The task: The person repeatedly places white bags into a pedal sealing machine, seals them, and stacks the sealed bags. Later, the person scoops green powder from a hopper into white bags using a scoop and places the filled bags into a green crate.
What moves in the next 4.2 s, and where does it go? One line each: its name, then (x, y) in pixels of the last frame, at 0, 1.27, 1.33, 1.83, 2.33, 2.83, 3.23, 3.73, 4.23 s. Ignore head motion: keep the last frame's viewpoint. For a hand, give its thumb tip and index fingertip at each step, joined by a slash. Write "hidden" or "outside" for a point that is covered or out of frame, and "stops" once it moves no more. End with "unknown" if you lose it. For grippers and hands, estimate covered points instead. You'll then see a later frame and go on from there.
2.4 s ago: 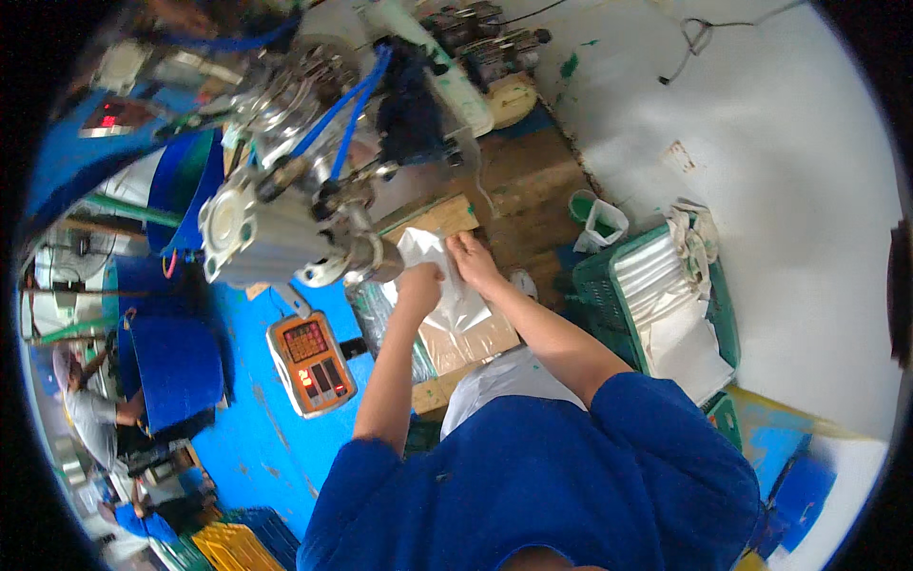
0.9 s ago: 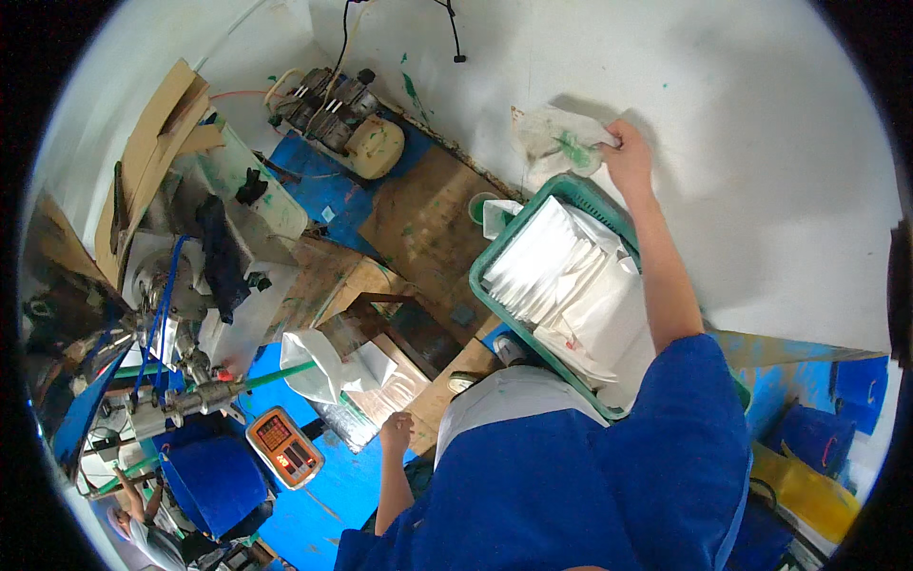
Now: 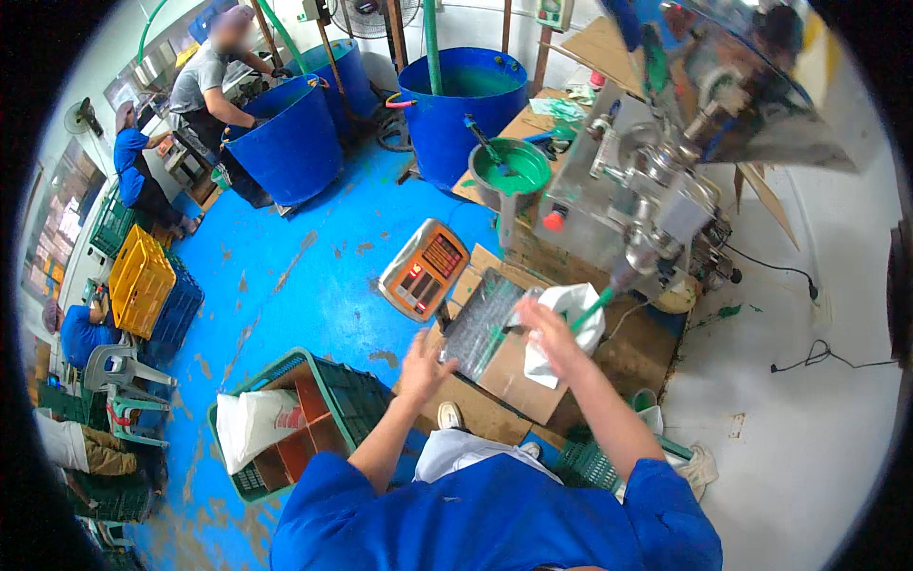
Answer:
grey long-handled scoop pan: (509, 173) (515, 328) (521, 331) (561, 375) (575, 388) (635, 424) (642, 414) (610, 362) (478, 186)
dark-handled spatula: (488, 148) (483, 353) (490, 356) (503, 398) (511, 372) (550, 347) (524, 327) (543, 355) (433, 177)
left hand: (456, 364)/(445, 342) (443, 378)/(463, 375) (451, 387)/(471, 384) (474, 412)/(475, 404) (469, 378)/(476, 380) (559, 352)/(559, 343) (513, 327)/(513, 330) (531, 364)/(530, 357) (381, 325)/(382, 324)
right hand: (532, 305)/(523, 300) (523, 389)/(532, 400) (530, 396)/(537, 406) (561, 438)/(567, 443) (579, 451)/(585, 456) (620, 483)/(621, 490) (624, 470)/(624, 476) (621, 430)/(625, 436) (483, 244)/(488, 251)

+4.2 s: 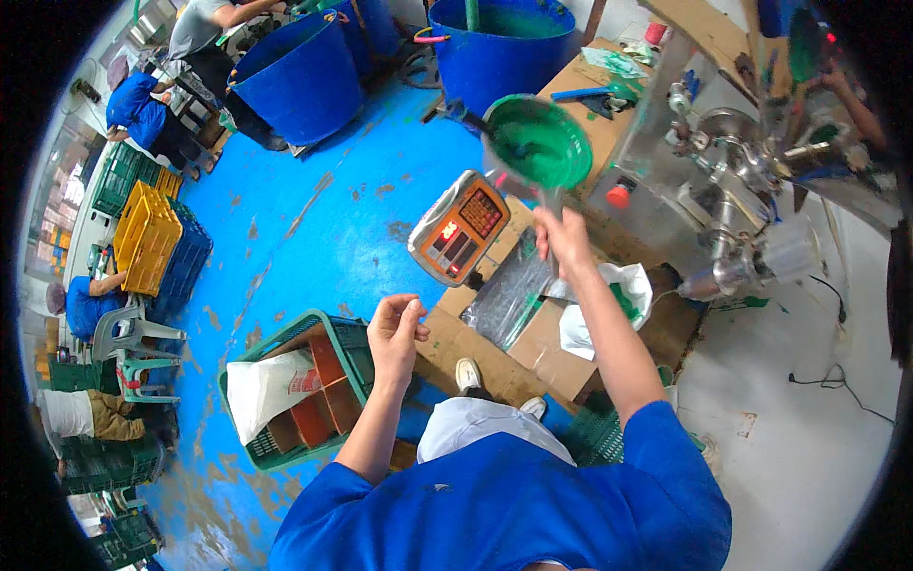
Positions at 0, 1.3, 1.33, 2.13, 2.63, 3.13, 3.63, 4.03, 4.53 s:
white plastic bag: (611, 305) (541, 357) (524, 364) (209, 458) (237, 452) (299, 466) stops
white plastic bag: hidden hidden hidden hidden hidden hidden hidden (593, 534) (631, 522)
grey long-handled scoop pan: (538, 144) (575, 123) stops
left hand: (415, 304)/(416, 301) (508, 338)/(507, 336) (491, 346)/(492, 343) (230, 435)/(226, 436) (252, 470)/(249, 470) (230, 357)/(228, 355) (477, 386)/(477, 379) (525, 395)/(524, 389) (581, 433)/(573, 421)
right hand: (536, 211)/(541, 220) (603, 296)/(602, 291) (588, 300)/(589, 295) (253, 415)/(256, 404) (276, 418)/(267, 416) (535, 373)/(535, 373) (626, 487)/(621, 495) (572, 534)/(578, 528) (637, 528)/(637, 529)

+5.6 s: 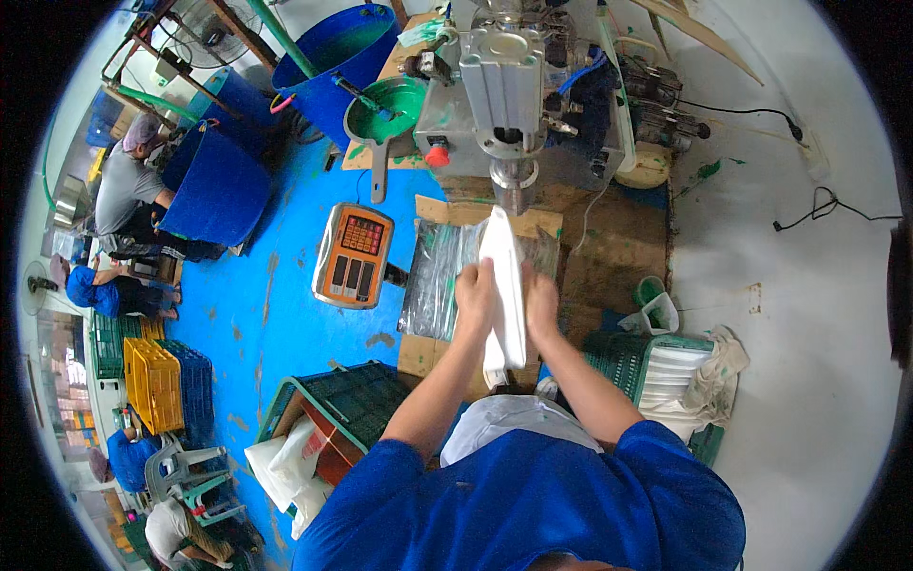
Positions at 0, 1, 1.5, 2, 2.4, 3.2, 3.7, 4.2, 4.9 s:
white plastic bag: (502, 293) (501, 260) (507, 257) stops
left hand: (481, 261)/(488, 272) (520, 264)/(527, 259) (415, 338)/(416, 336) (424, 420)/(422, 419) (305, 467)/(292, 470) (275, 412)/(275, 413) (381, 461)/(381, 461) (386, 425)/(383, 423) (498, 368)/(486, 337)
right hand: (529, 263)/(519, 283) (549, 229)/(544, 229) (564, 227)/(549, 229) (588, 219)/(574, 220) (540, 291)/(540, 299) (423, 319)/(435, 318) (387, 138)/(393, 154) (414, 317)/(418, 309) (521, 350)/(492, 333)

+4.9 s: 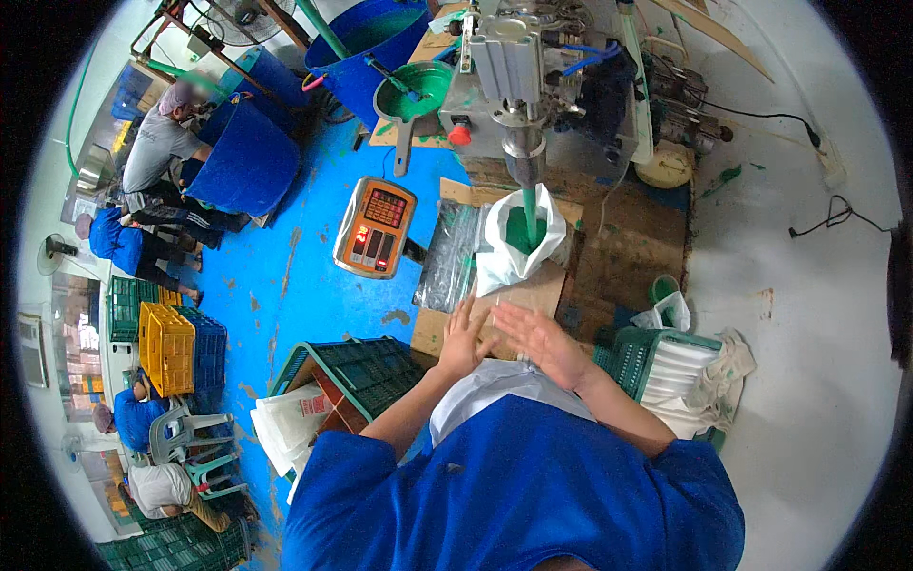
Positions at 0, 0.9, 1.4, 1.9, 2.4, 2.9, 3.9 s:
white plastic bag: (519, 240) (519, 240) (519, 240) (519, 240) (540, 241) (471, 284) (326, 389)
left hand: (506, 342)/(497, 311) (427, 404)/(419, 375) (358, 232)/(356, 231) (410, 260)/(412, 264) (525, 257)/(527, 255) (419, 291)/(418, 289) (322, 408)/(318, 405)
right hand: (528, 320)/(502, 305) (506, 326)/(498, 342) (427, 146)/(427, 159) (479, 218)/(477, 225) (549, 189)/(550, 207) (503, 257)/(511, 254) (314, 371)/(316, 366)

